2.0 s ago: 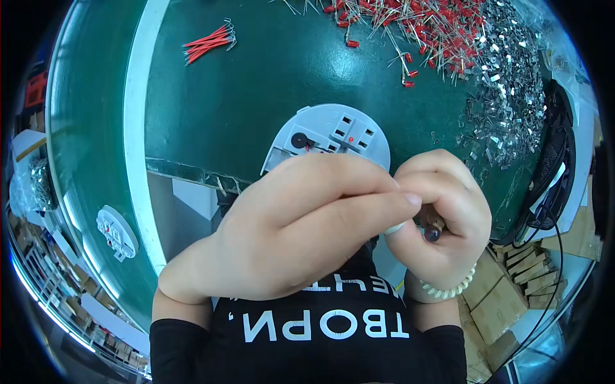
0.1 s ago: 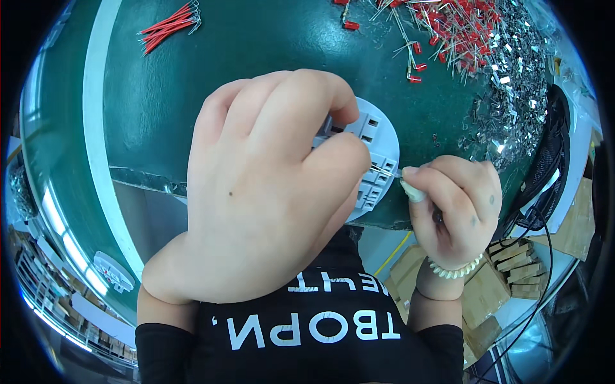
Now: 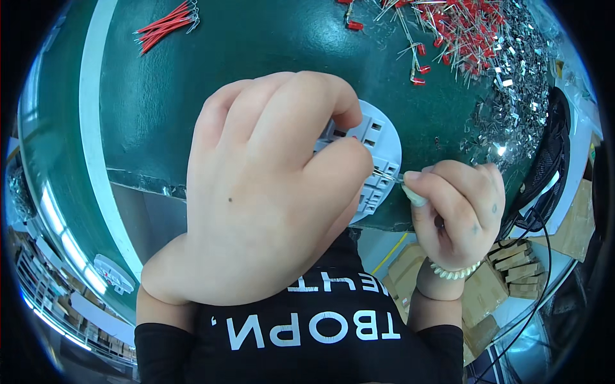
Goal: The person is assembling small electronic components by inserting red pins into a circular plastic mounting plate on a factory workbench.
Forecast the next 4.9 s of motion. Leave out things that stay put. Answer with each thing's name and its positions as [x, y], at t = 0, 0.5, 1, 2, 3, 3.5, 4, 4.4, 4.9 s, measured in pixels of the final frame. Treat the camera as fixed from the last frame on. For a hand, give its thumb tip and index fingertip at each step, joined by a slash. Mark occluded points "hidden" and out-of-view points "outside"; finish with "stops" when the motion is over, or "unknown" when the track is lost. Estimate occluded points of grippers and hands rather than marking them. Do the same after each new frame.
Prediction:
small screwdriver with brown handle: [440, 221] hidden hidden [485, 215] [453, 221] [440, 221] [437, 224] [433, 231] [444, 227]
left hand: [326, 179]/[345, 167] [329, 176]/[353, 168] [336, 174]/[355, 167] [331, 162]/[340, 155] [325, 177]/[347, 169] [332, 174]/[349, 164] unknown
right hand: [412, 189]/[410, 173] [420, 186]/[415, 168] [421, 187]/[415, 173] [381, 197]/[391, 171] [411, 189]/[428, 171] [396, 193]/[412, 181] [393, 196]/[409, 186] [394, 196]/[407, 192] [415, 197]/[411, 183]

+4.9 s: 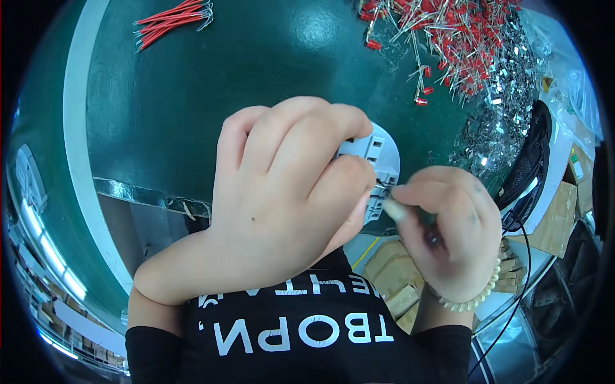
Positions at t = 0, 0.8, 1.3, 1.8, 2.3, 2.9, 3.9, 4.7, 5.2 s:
round grey plastic mounting plate: [346, 175] [339, 200] [339, 204] [350, 197] [351, 183] [322, 182] [68, 253] stops
round grey plastic mounting plate: [31, 180] [31, 180] [31, 180] [31, 180] [31, 180] [31, 180] [328, 193] [366, 190] [322, 174]
small screwdriver with brown handle: [434, 237] [435, 219] [421, 228] [456, 257] [412, 228] [409, 210] [464, 241] [444, 234] [442, 247]
left hand: [333, 187]/[352, 181] [344, 179]/[356, 178] [342, 179]/[355, 180] [340, 186]/[356, 185] [340, 214]/[360, 189] [330, 232]/[355, 187] [320, 218]/[367, 151] [375, 133]/[401, 128] [314, 180]/[329, 172]
right hand: [407, 209]/[406, 198] [401, 201]/[402, 184] [400, 200]/[398, 186] [452, 332]/[441, 311] [476, 357]/[441, 308] [524, 307]/[467, 279] [484, 298]/[465, 269] [418, 208]/[427, 200] [416, 210]/[417, 199]

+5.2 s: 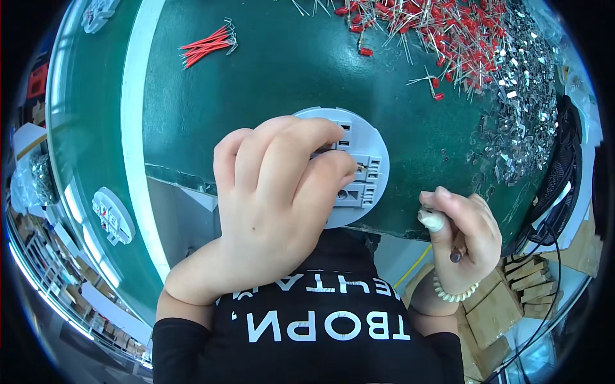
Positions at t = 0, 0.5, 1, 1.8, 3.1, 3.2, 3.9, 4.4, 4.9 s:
round grey plastic mounting plate: [332, 166] [327, 165] [333, 162] [337, 163] [351, 168] [353, 166] stops
small screwdriver with brown handle: [457, 248] [450, 242] [454, 229] [436, 222] [488, 170] [485, 197] [435, 231] [433, 235] [403, 242]
left hand: [329, 175]/[339, 166] [329, 177]/[336, 165] [329, 182]/[344, 167] [335, 185]/[348, 169] [331, 177]/[347, 170] [332, 178]/[350, 170] [345, 180]/[362, 169] [349, 181]/[363, 168] [353, 184]/[365, 173]
right hand: [433, 211]/[429, 195] [416, 205]/[418, 190] [416, 191]/[418, 179] [411, 195]/[400, 168] [473, 146]/[476, 135] [462, 166]/[467, 158] [397, 198]/[409, 183] [398, 197]/[416, 200] [409, 200]/[406, 195]

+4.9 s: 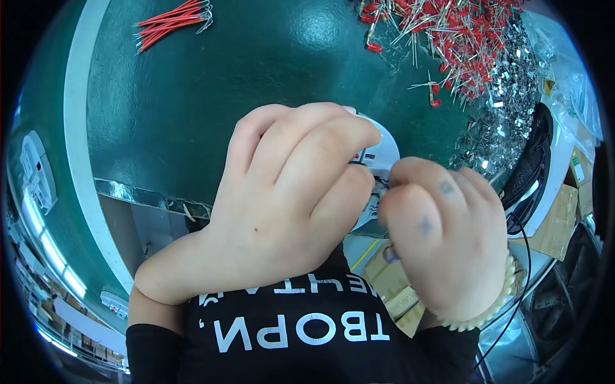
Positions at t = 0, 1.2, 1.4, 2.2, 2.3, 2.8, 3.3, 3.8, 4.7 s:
round grey plastic mounting plate: [346, 173] [344, 197] [346, 183] [346, 168] [334, 167] [67, 269] stops
round grey plastic mounting plate: [37, 173] [37, 173] [37, 173] [37, 173] [37, 173] [37, 173] [268, 222] [326, 199] [327, 178]
small screwdriver with brown handle: [394, 252] [421, 231] [407, 228] [427, 208] [412, 204] [430, 239] [440, 264] [492, 229] [450, 259]
left hand: [337, 190]/[356, 183] [342, 184]/[354, 182] [339, 220]/[354, 190] [328, 230]/[355, 183] [325, 228]/[349, 185] [109, 217]/[46, 230] [271, 251]/[281, 196] [420, 123]/[423, 118] [319, 194]/[342, 185]
right hand: [395, 206]/[400, 207] [486, 338]/[448, 310] [457, 351]/[423, 305] [544, 313]/[480, 293] [539, 297]/[473, 282] [505, 295]/[473, 280] [489, 329]/[459, 308] [500, 248]/[485, 242] [421, 228]/[434, 221]

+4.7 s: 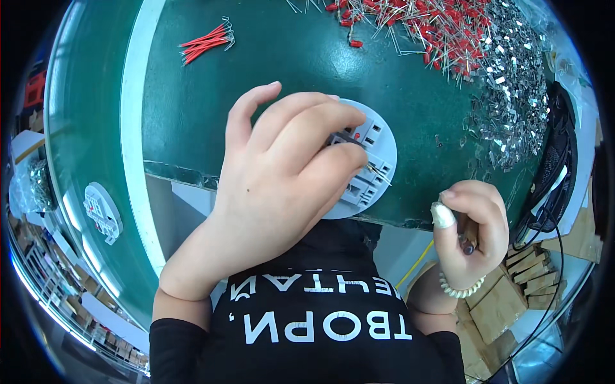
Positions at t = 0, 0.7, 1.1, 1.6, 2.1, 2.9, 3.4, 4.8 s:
round grey plastic mounting plate: [340, 158] [337, 153] [337, 153] [337, 153] [339, 154] [343, 151] [350, 149] [342, 155]
small screwdriver with brown handle: [469, 240] [462, 210] [465, 228] [395, 233] [455, 240] [446, 204] [445, 204] [414, 204]
left hand: [333, 172]/[349, 160] [401, 48]/[414, 44] [431, 62]/[434, 53] [362, 93]/[366, 85] [337, 162]/[346, 152] [336, 169]/[350, 155] stops
right hand: [438, 209]/[447, 197] [432, 182]/[438, 166] [433, 195]/[441, 178] [377, 195]/[362, 187] [418, 201]/[427, 189] [420, 178]/[414, 162] [418, 180]/[411, 167] [399, 183]/[394, 165]

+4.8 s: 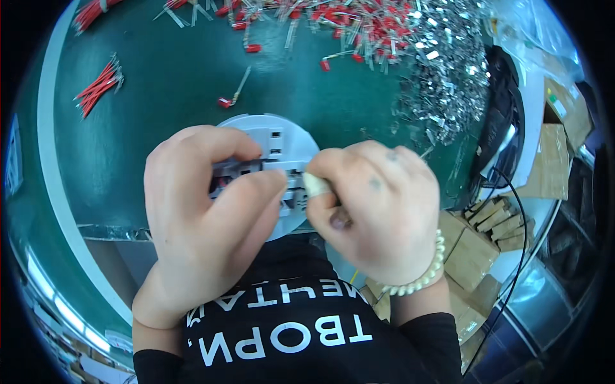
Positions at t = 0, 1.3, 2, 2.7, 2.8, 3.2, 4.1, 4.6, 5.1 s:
round grey plastic mounting plate: [262, 177] [274, 174] [276, 172] [280, 172] [279, 173] [277, 172] [280, 172] [271, 166] [102, 331]
small screwdriver with brown handle: [351, 211] [380, 213] [372, 232] [385, 216] [374, 223] [365, 238] [339, 206] [423, 183] [397, 188]
left hand: [262, 198]/[270, 182] [264, 196]/[278, 182] [272, 194]/[282, 181] [275, 197]/[283, 187] [273, 196]/[283, 185] [272, 195]/[282, 186] [294, 230]/[291, 187] [280, 207]/[273, 179] [101, 305]/[79, 331]
right hand: [331, 191]/[319, 178] [331, 196]/[339, 182] [337, 201]/[347, 206] [346, 199]/[336, 180] [344, 194]/[333, 180] [353, 206]/[331, 181] [464, 348]/[395, 300] [512, 269]/[467, 252] [493, 237]/[454, 225]

